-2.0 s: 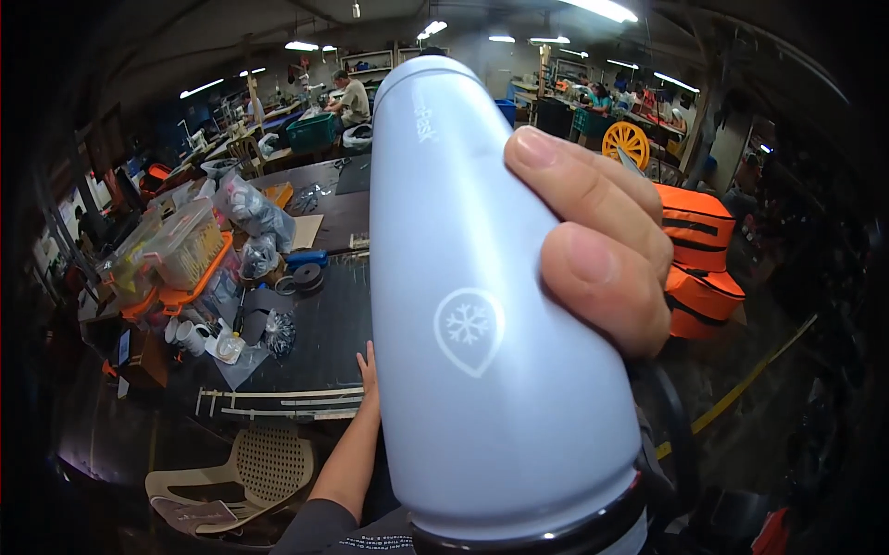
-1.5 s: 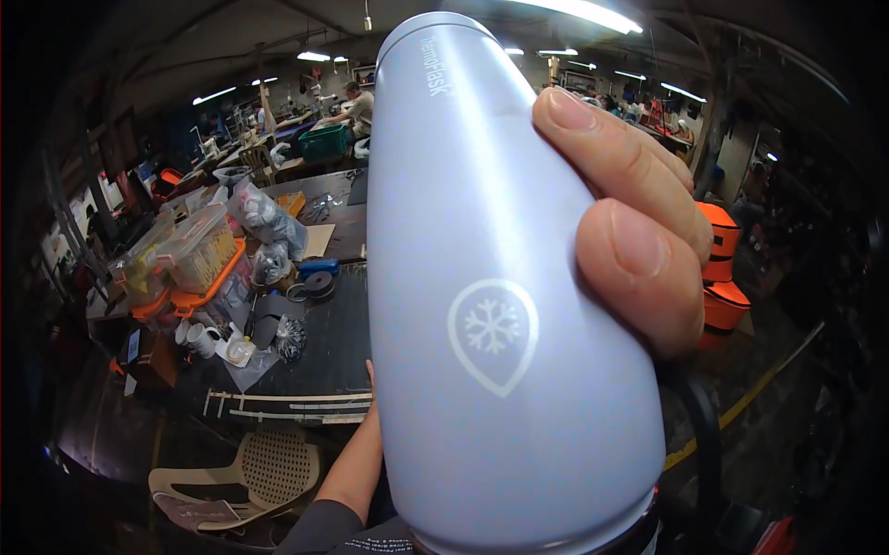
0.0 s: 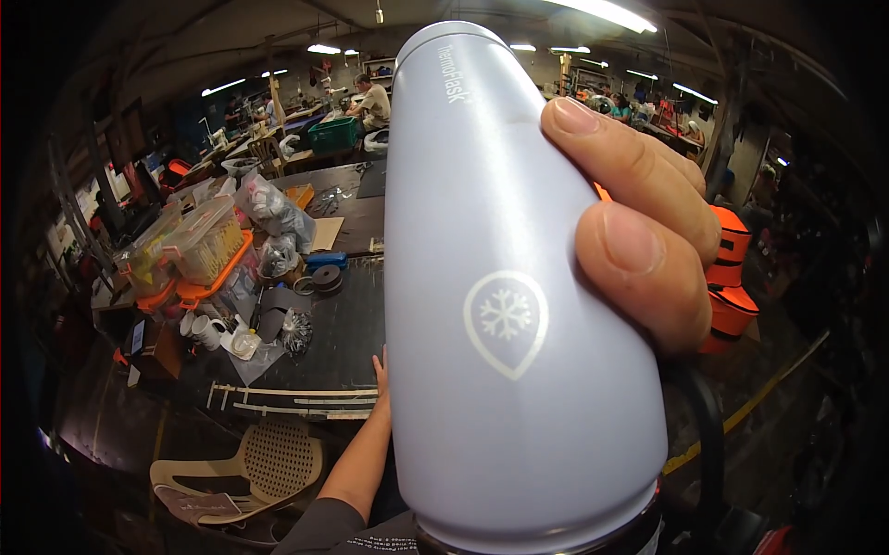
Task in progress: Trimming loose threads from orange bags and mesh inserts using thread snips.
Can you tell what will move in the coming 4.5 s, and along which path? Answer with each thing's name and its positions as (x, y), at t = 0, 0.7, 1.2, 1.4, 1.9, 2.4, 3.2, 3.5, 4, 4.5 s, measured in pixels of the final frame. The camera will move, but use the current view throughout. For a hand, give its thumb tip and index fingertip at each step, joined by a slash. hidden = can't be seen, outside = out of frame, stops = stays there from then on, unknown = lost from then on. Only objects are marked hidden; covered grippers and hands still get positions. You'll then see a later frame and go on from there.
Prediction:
lavender insulated bottle with black lid: (511, 298) (503, 293) (451, 292) (402, 282) (281, 371) (343, 437) (351, 423) (358, 426) (369, 434) (374, 442)
right hand: (442, 264)/(518, 241) (431, 268)/(499, 244) (386, 268)/(432, 243) (342, 264)/(368, 235) (239, 350)/(218, 319) (331, 484)/(300, 426) (359, 450)/(343, 399) (364, 449)/(354, 398) (369, 455)/(362, 409) (376, 469)/(359, 423)

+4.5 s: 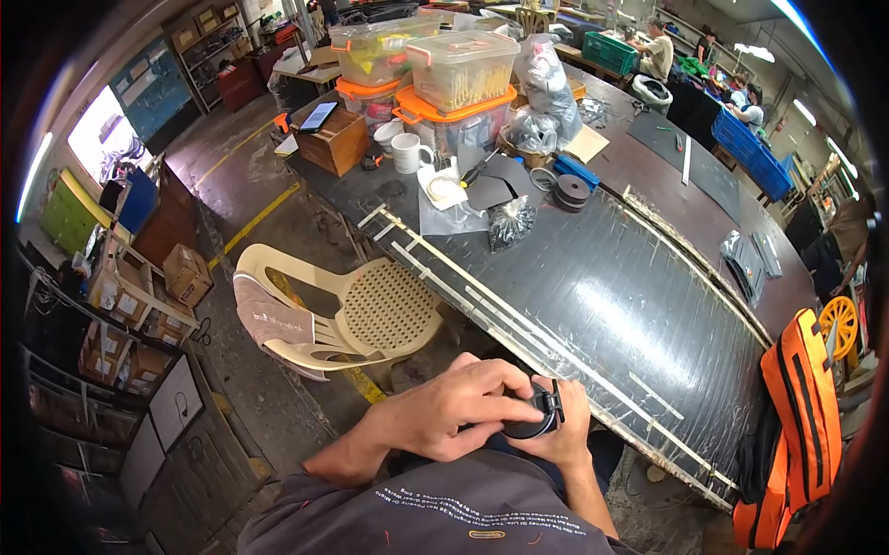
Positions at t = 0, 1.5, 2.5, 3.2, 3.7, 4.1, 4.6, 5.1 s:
lavender insulated bottle with black lid: (532, 409) (509, 407) (354, 161) (369, 162) stops
orange bag with black trim and loops: (804, 400) (804, 400) (804, 400) (804, 400) (805, 408) (805, 406) (807, 400) (766, 417)
left hand: (497, 441)/(534, 409) (509, 460)/(519, 350) (362, 119)/(320, 121) (583, 356)/(590, 319) (602, 420)/(619, 391) (600, 423)/(618, 392) (603, 422)/(621, 392) (606, 369)/(612, 346)
right hand: (505, 427)/(536, 382) (486, 430)/(507, 380) outside/(569, 547) (750, 439)/(748, 439) unknown

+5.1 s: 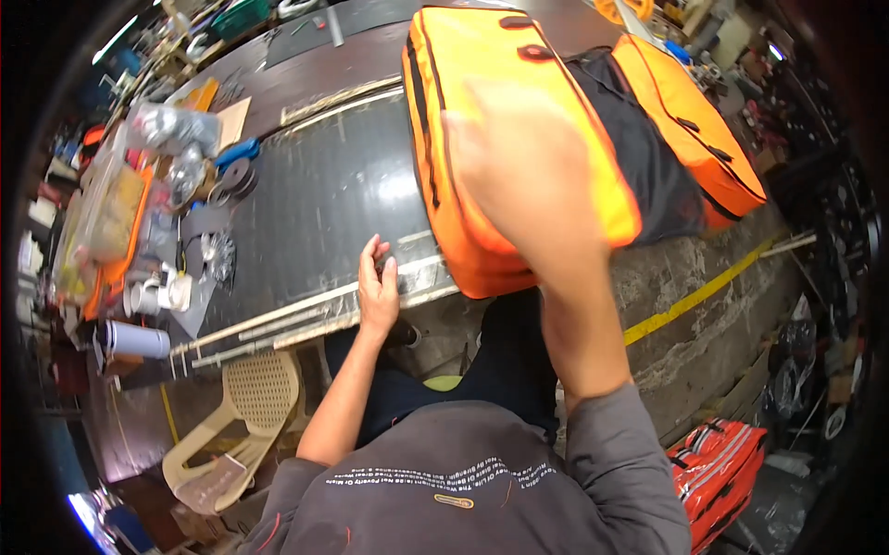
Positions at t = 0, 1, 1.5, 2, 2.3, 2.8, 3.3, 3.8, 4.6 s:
orange bag with black trim and loops: (511, 153) (402, 166) (443, 183) (450, 195) (453, 198) (430, 206) stops
thread snips: (612, 216) (612, 216) (612, 216) (613, 221) (639, 228) (556, 227) (435, 235) (445, 232) (453, 245)
left hand: (388, 258)/(374, 235) (247, 214)/(265, 194) (340, 220)/(343, 213) (355, 242)/(359, 240) (365, 245)/(372, 246) (346, 247)/(349, 235) (381, 245)/(374, 240) (367, 246)/(367, 235) (387, 258)/(383, 249)
right hand: (453, 122)/(472, 94) (372, 369)/(422, 252) (571, 259)/(561, 250) (611, 225)/(619, 216) (647, 220)/(639, 213) (567, 202)/(548, 203) (458, 221)/(434, 240) (414, 256)/(447, 245) (409, 280)/(435, 260)

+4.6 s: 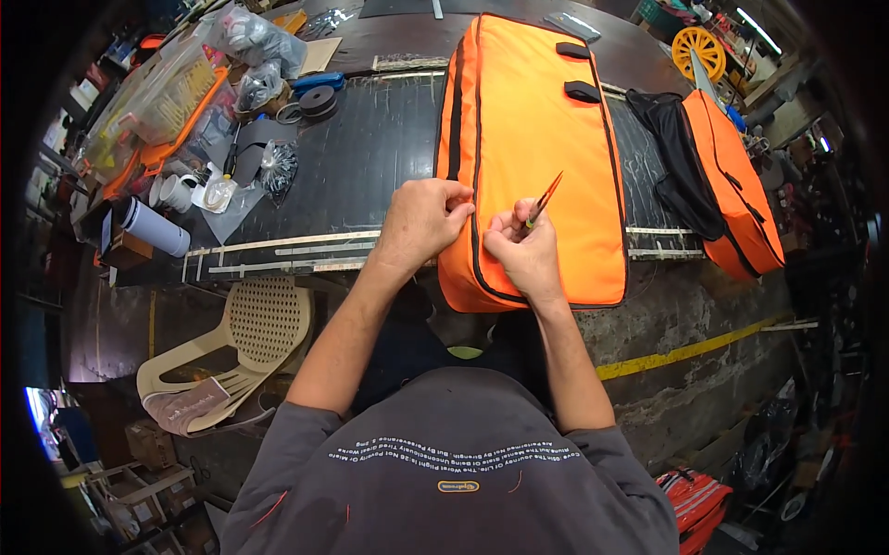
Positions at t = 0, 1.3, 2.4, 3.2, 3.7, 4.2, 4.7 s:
orange bag with black trim and loops: (531, 166) (523, 169) (551, 179) (579, 176) (620, 169) (611, 159) (607, 167)
thread snips: (542, 203) (475, 203) (563, 272) (672, 242) (708, 223) (702, 215) (664, 292)
left hand: (469, 205)/(464, 197) (467, 188)/(469, 200) (426, 223)/(414, 216) (497, 240)/(495, 223) (536, 228)/(536, 227) (564, 250)/(561, 253) (587, 262)/(592, 243)
right hand: (484, 231)/(512, 218) (488, 205)/(501, 206) (536, 274)/(548, 256) (636, 237)/(652, 229) (668, 224)/(679, 214) (684, 226)/(693, 219) (635, 293)/(656, 279)

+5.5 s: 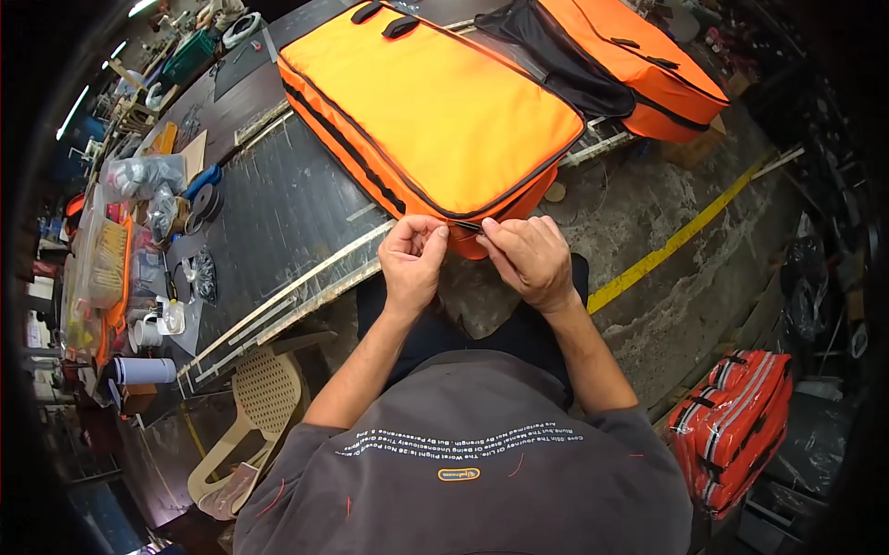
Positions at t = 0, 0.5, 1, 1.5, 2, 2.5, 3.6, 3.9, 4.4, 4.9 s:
thread snips: (475, 228) (468, 224) (471, 227) (457, 217) (439, 212) (438, 209) (576, 219) (540, 238) (558, 226) (535, 231)
left hand: (442, 226)/(439, 226) (446, 227)/(442, 226) (438, 227)/(435, 228) (418, 209)/(414, 205) (427, 204)/(427, 204) (428, 203)/(427, 203) (340, 216)/(322, 205) (400, 199)/(398, 175) (399, 214)/(387, 231) (417, 247)/(411, 254)
right hand: (485, 240)/(487, 223) (480, 239)/(478, 219) (481, 238)/(479, 222) (469, 231)/(468, 209) (454, 228)/(450, 210) (452, 226)/(449, 211) (548, 210)/(566, 204) (519, 229)/(543, 243) (553, 211)/(554, 234) (519, 218)/(526, 254)

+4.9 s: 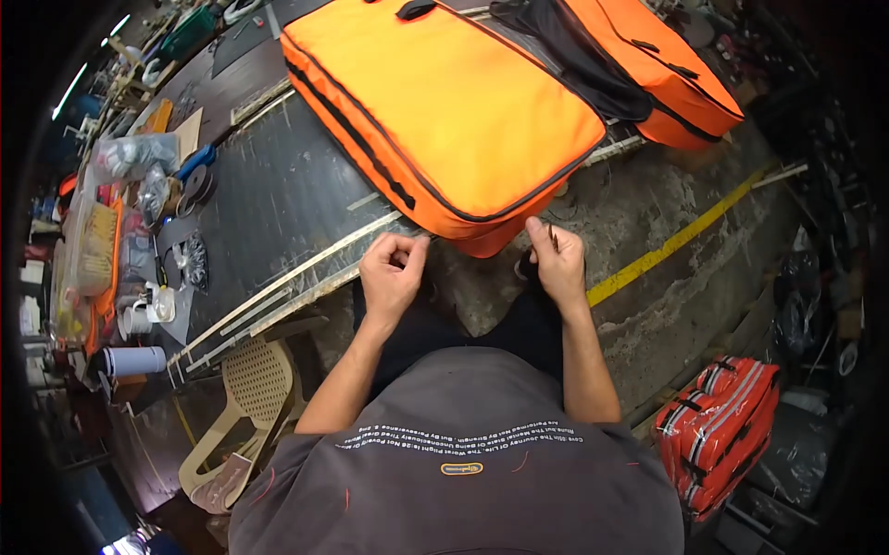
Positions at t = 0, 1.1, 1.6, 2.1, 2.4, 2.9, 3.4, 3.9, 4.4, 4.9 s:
orange bag with black trim and loops: (444, 118) (430, 103) (419, 104) (421, 112) (367, 121) (351, 132) (361, 128) (364, 132) stops
thread snips: (546, 233) (547, 232) (529, 225) (583, 230) (535, 211) (453, 183) (378, 164) (385, 174) (386, 178) (353, 196)
left hand: (422, 242)/(415, 249) (306, 106)/(309, 92) (323, 69)/(322, 84) (317, 71)/(321, 77) (311, 122)/(318, 143) (254, 201)/(250, 193) (311, 213)/(304, 212) (303, 196)/(302, 194) (314, 179)/(316, 184) (313, 173)/(314, 186)
right hand: (531, 219)/(535, 255) (522, 216)/(529, 251) (507, 214)/(497, 243) (554, 205)/(558, 229) (615, 82)/(623, 103) (396, 168)/(397, 189) (343, 168)/(348, 183) (349, 178)/(355, 186) (352, 178)/(359, 186) (340, 198)/(352, 186)

